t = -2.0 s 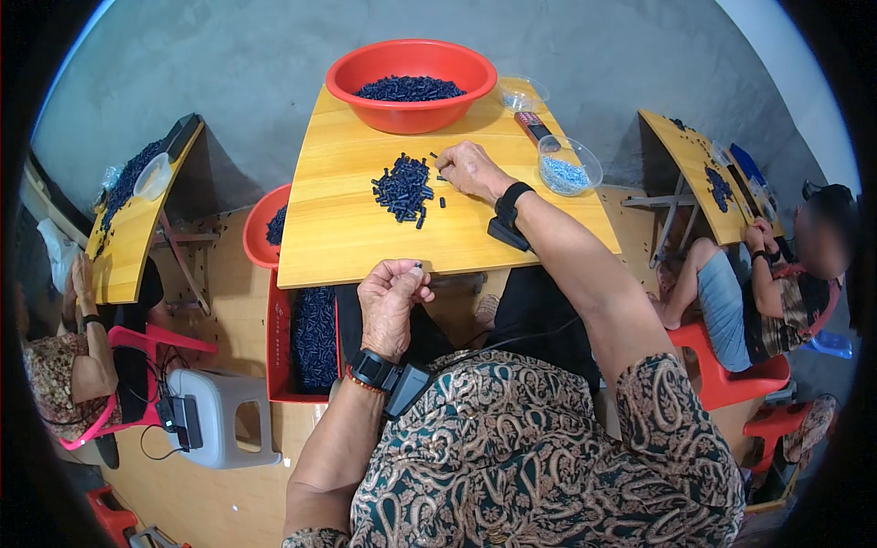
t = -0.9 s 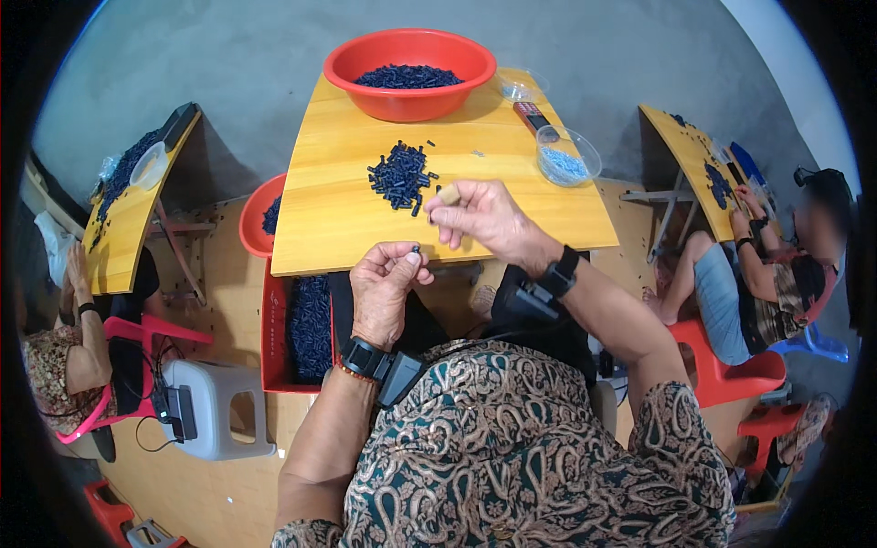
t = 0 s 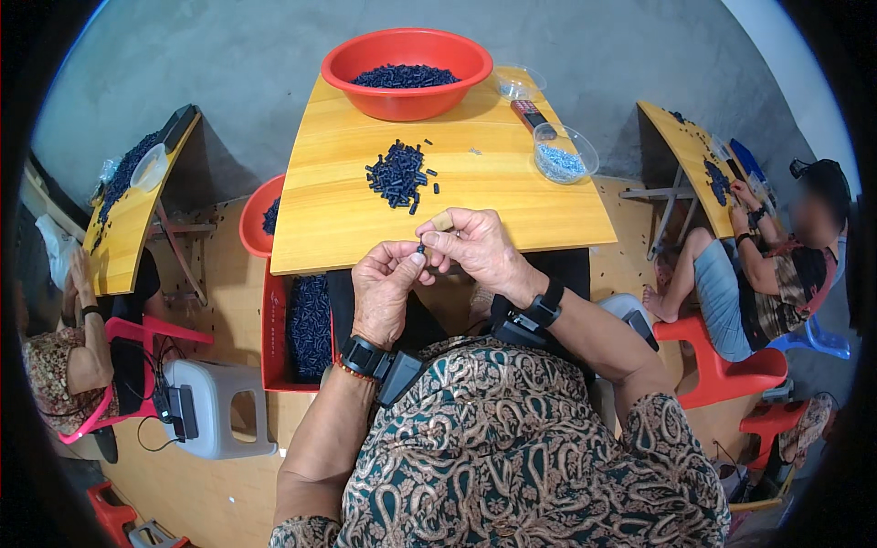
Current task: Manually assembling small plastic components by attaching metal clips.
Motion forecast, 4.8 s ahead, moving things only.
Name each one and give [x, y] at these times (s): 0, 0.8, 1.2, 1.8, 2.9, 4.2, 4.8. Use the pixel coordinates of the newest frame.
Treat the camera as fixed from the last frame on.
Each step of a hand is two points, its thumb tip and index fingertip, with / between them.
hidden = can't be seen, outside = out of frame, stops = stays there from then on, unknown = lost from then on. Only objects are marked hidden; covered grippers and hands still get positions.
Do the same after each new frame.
dark blue plastic piece: [436, 188] [436, 188] [436, 188] [436, 188] [436, 188] [442, 214] [416, 245]
left hand: [420, 255]/[421, 251] [422, 257]/[422, 254] [421, 258]/[425, 255] [419, 259]/[430, 259] [415, 265]/[420, 269] [366, 240]/[364, 229] [418, 254]/[413, 236]
right hand: [427, 236]/[420, 234] [427, 242]/[427, 246] [442, 256]/[432, 244] [438, 276]/[429, 251] [426, 281]/[428, 265] [447, 216]/[447, 211] [428, 237]/[419, 242]

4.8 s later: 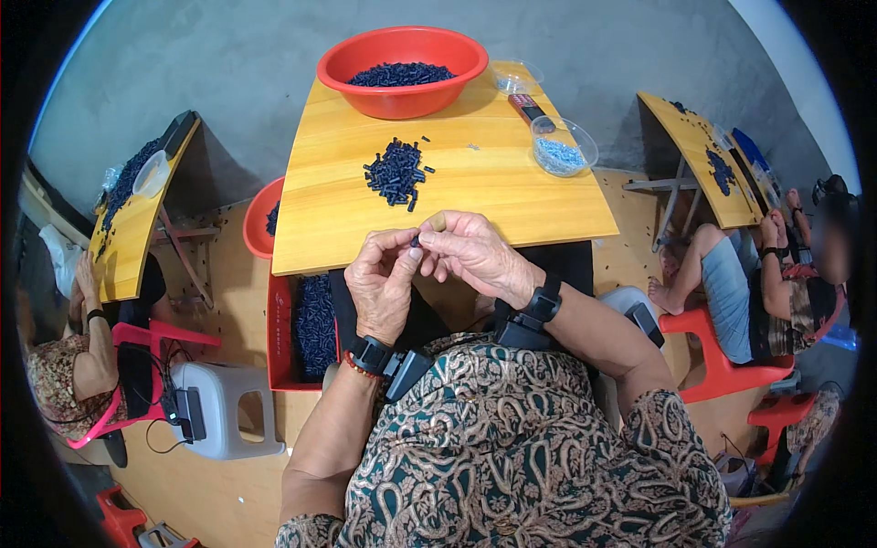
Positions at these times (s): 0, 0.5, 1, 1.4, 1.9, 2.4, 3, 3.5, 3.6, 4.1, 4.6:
dark blue plastic piece: [415, 242] [397, 247] [397, 250] [404, 249] [401, 247] [414, 246] [420, 250] stops
tiny metal clip: hidden hidden hidden hidden hidden hidden [439, 240] [423, 255] [422, 247] stops
left hand: [418, 252]/[412, 234] [400, 253]/[395, 252] [403, 253]/[393, 256] [409, 250]/[397, 249] [403, 253]/[396, 245] [414, 253]/[410, 244] [417, 255]/[416, 249] stops
right hand: [428, 235]/[419, 239] [466, 201]/[461, 199] [490, 155]/[480, 151] [494, 154]/[483, 149] [497, 159]/[489, 156] [491, 158]/[489, 154] [443, 240]/[444, 234] [430, 248]/[434, 245] [432, 246]/[433, 243] [438, 246]/[432, 240] [433, 242]/[427, 236]

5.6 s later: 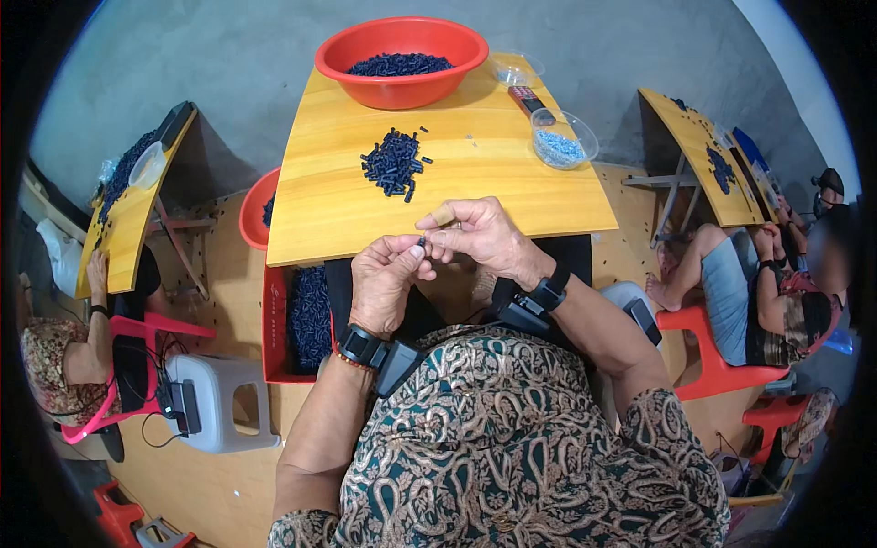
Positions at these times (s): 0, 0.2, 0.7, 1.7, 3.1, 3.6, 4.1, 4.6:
left hand: [418, 247]/[420, 241] [414, 247]/[417, 242] [416, 254]/[417, 251] [405, 243]/[406, 234] [407, 239]/[404, 233] [406, 240]/[403, 233] [411, 244]/[410, 238] [415, 246]/[416, 239]
right hand: [433, 235]/[425, 232] [431, 240]/[425, 238] [430, 255]/[429, 254] [429, 201]/[417, 197] [432, 169]/[427, 168] [439, 175]/[443, 175] [441, 216]/[432, 208] [436, 229]/[427, 221]

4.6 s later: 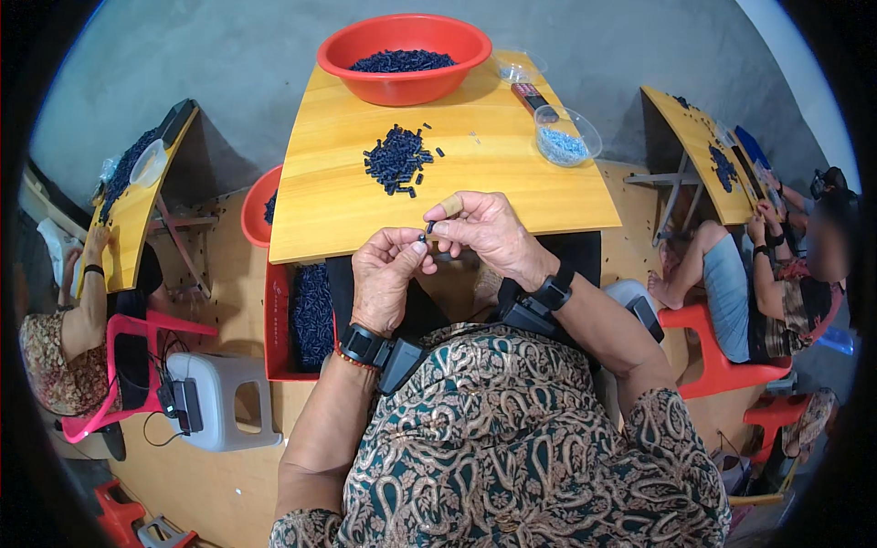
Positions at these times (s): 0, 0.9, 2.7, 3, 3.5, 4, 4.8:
right hand: [440, 226]/[431, 218] [435, 231]/[428, 224] [430, 236]/[425, 235] [432, 240]/[426, 237] [431, 256]/[423, 225] [435, 257]/[431, 239] [434, 262]/[433, 242]

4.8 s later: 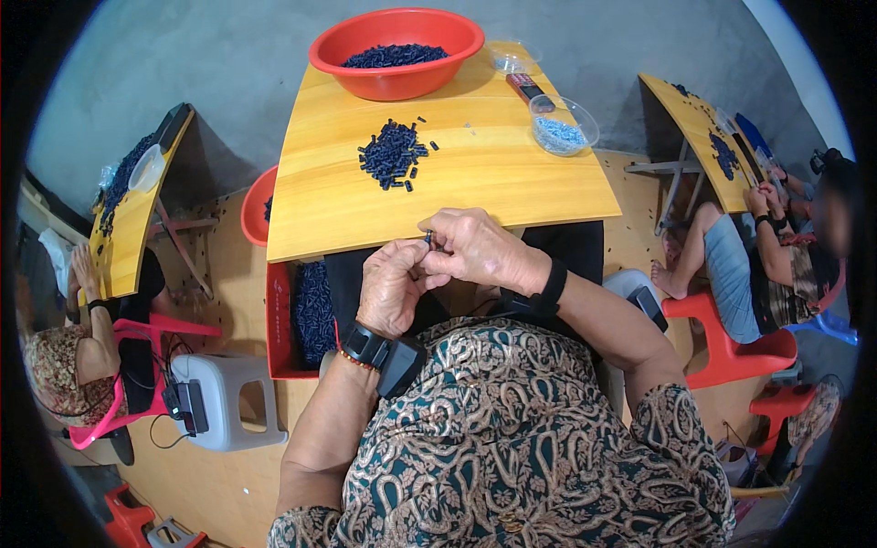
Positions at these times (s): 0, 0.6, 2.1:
left hand: [417, 244]/[426, 243] [421, 248]/[426, 252] [264, 276]/[273, 275]
right hand: [431, 255]/[429, 235] [430, 264]/[435, 254] [435, 176]/[434, 172]

